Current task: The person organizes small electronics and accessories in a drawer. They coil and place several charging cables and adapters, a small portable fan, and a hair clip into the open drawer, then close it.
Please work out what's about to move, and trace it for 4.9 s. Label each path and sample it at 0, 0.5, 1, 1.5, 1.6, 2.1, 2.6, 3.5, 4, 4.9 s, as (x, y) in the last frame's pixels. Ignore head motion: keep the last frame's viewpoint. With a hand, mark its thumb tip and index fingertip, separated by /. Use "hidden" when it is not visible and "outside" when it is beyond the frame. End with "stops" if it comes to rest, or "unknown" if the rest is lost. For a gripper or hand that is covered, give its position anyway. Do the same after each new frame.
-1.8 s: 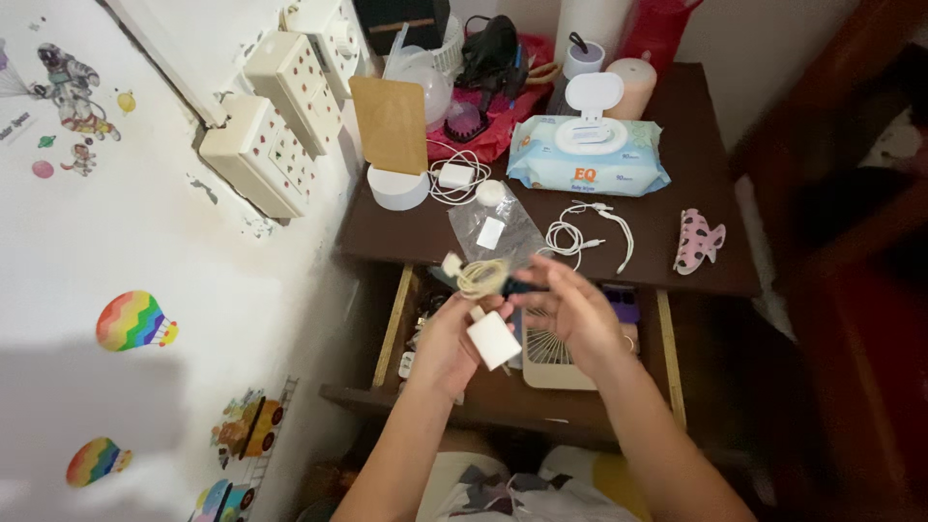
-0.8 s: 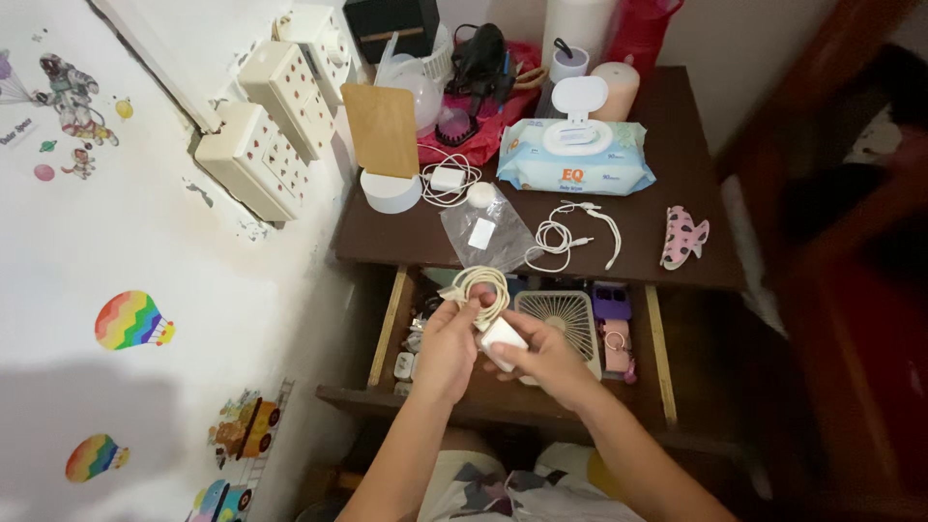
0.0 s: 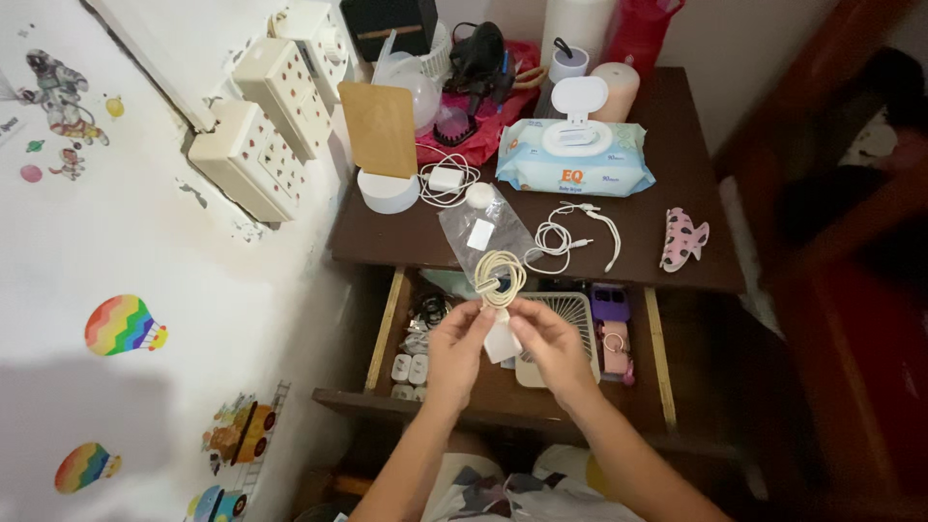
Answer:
white charger with cream cable: (500, 300) (493, 310) (485, 306) (489, 311) (490, 311) (483, 310) (480, 311) (494, 313) (481, 312) (463, 291)
left hand: (489, 312)/(496, 305) (476, 318)/(494, 296) (480, 306)/(483, 291) (481, 306)/(490, 298) (481, 304)/(490, 291) (463, 293)/(479, 297) (449, 293)/(475, 294) (482, 298)/(490, 286) (464, 304)/(474, 303) (440, 285)/(451, 276)
right hand: (516, 322)/(508, 305) (517, 300)/(514, 296) (525, 297)/(515, 280) (528, 302)/(512, 293) (528, 304)/(510, 304) (511, 312)/(500, 312) (510, 310)/(501, 295) (507, 294)/(511, 286) (536, 285)/(528, 271) (532, 305)/(525, 299)

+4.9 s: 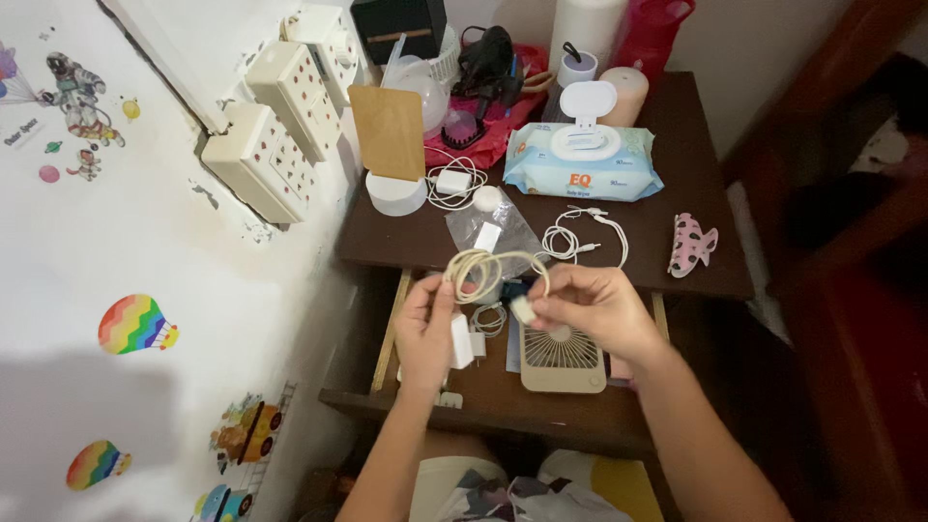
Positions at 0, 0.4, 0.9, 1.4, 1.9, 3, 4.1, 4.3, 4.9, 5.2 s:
white charger with cream cable: (471, 293) (492, 310) (481, 316) (459, 331) (439, 332) (493, 343) (505, 322) (513, 338) (494, 317) (469, 308)
left hand: (448, 287)/(459, 278) (471, 300)/(484, 290) (455, 296)/(471, 297) (450, 314)/(464, 314) (423, 281)/(438, 294) (457, 290)/(497, 292) (499, 296)/(517, 272) (506, 307)/(536, 297) (483, 305)/(497, 262) (456, 286)/(456, 235)
right hand: (540, 307)/(533, 301) (502, 299)/(507, 283) (510, 331)/(495, 299) (612, 246)/(611, 236) (619, 287)/(617, 283) (545, 259)/(522, 264) (525, 320)/(524, 307) (534, 302)/(530, 287) (505, 289)/(481, 284) (506, 332)/(483, 313)

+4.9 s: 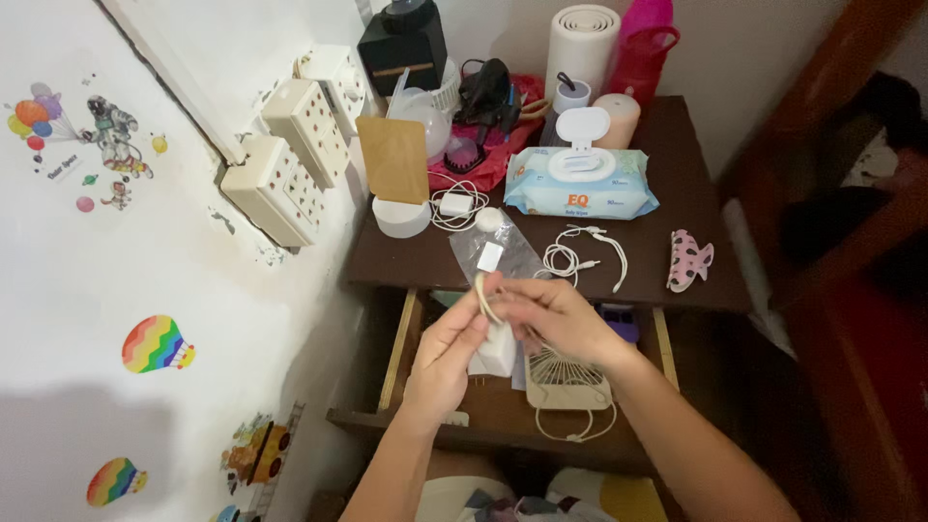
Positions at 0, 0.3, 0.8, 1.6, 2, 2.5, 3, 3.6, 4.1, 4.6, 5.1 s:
white charger with cream cable: (494, 329) (470, 321) (503, 341) (482, 324) (460, 302) (490, 309) (490, 355) (471, 335) (452, 302) (495, 331) (477, 351)
left hand: (483, 318)/(496, 276) (456, 300)/(455, 252) (497, 338)/(516, 302) (475, 323)/(483, 270) (466, 318)/(443, 252) (499, 336)/(502, 289) (508, 360)/(525, 329) (476, 342)/(484, 285) (459, 311)/(469, 295) (481, 337)/(510, 338) (469, 341)/(507, 331)
right hand: (505, 303)/(482, 299) (507, 344)/(484, 326) (523, 298)/(514, 308) (505, 304)/(486, 306) (507, 347)/(497, 330) (517, 326)/(509, 317) (519, 295)/(507, 282) (514, 309)/(495, 307) (497, 397)/(486, 383) (541, 276)/(517, 289) (521, 271)/(515, 270)

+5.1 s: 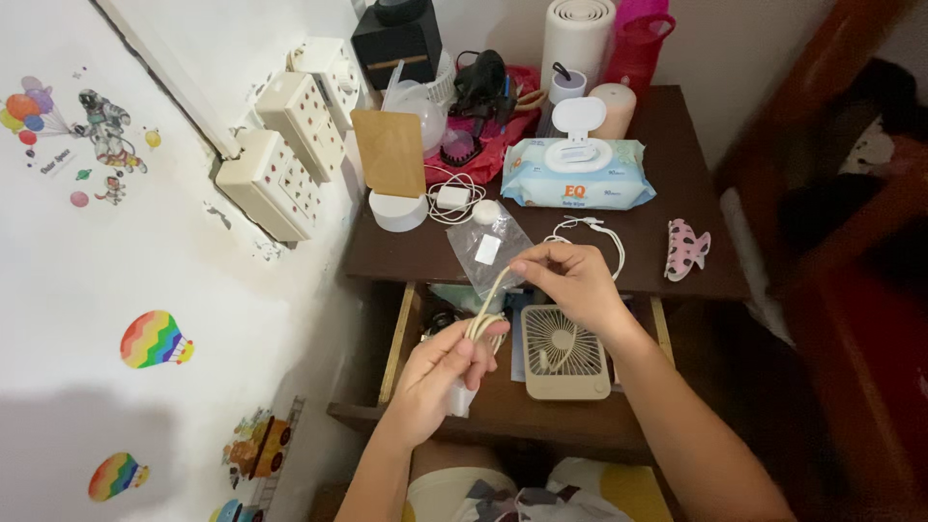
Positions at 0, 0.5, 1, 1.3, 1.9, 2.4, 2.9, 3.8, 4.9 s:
white charger with cream cable: (476, 348) (472, 330) (452, 300) (452, 305) (484, 350) (468, 328) (478, 327) (485, 354) (488, 361)
left hand: (468, 339)/(505, 328) (473, 338)/(479, 288) (459, 327)/(447, 265) (455, 331)/(449, 268) (485, 338)/(511, 337) (439, 305)/(470, 297) (478, 319)/(493, 297) (463, 312)/(487, 338) (465, 298)/(481, 327)
right hand: (519, 268)/(513, 267) (515, 293)/(508, 284) (515, 376)/(511, 369) (518, 391)/(514, 383) (525, 276)/(517, 270) (504, 332)/(489, 306) (520, 381)/(502, 361) (499, 302)/(492, 293) (504, 332)/(488, 325)

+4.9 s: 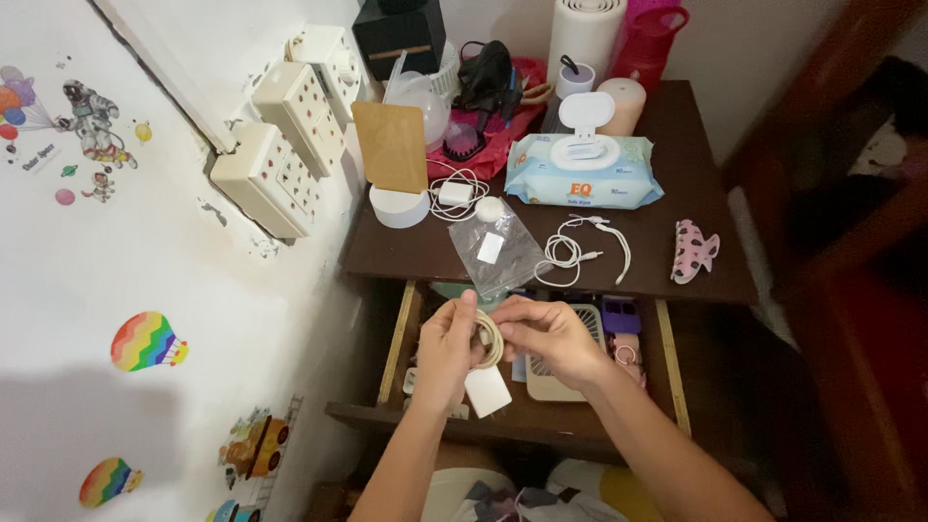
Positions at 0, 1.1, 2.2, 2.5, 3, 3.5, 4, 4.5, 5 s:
white charger with cream cable: (487, 360) (488, 347) (482, 329) (491, 324) (487, 327) (490, 329) (487, 341) (492, 322) (485, 325)
left hand: (464, 295)/(480, 324) (469, 294)/(477, 317) (447, 288)/(458, 296) (459, 297)/(462, 292) (473, 308)/(467, 300) (481, 307)/(468, 296) (485, 311)/(475, 303) (479, 328)/(479, 320) (473, 319)/(476, 314)
right hand: (504, 331)/(487, 323) (497, 343)/(492, 308) (486, 350)/(483, 315) (495, 343)/(490, 313) (500, 325)/(488, 326) (500, 328)/(491, 333) (498, 318)/(482, 325) (506, 307)/(491, 310) (498, 319)/(482, 320)

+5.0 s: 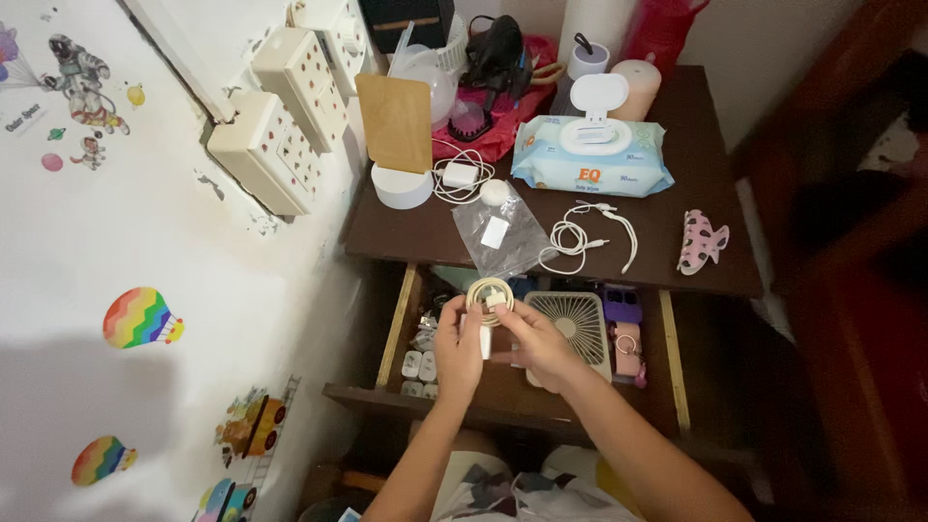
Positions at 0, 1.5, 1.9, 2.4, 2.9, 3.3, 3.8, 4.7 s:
white charger with cream cable: (489, 312) (476, 315) (475, 308) (481, 342) (498, 320) (505, 320) (503, 324) (506, 368)
left hand: (476, 306)/(479, 301) (467, 305)/(467, 295) (471, 307)/(462, 295) (481, 333)/(468, 328) (501, 311)/(485, 307) (506, 308)/(495, 309) (501, 311)/(488, 311) (489, 357)/(485, 350)
right hand: (502, 307)/(485, 307) (526, 295)/(515, 298) (509, 296)/(509, 276) (515, 351)/(527, 317) (511, 350)/(527, 311) (499, 354)/(512, 311) (502, 356)/(508, 308) (515, 402)/(511, 358)

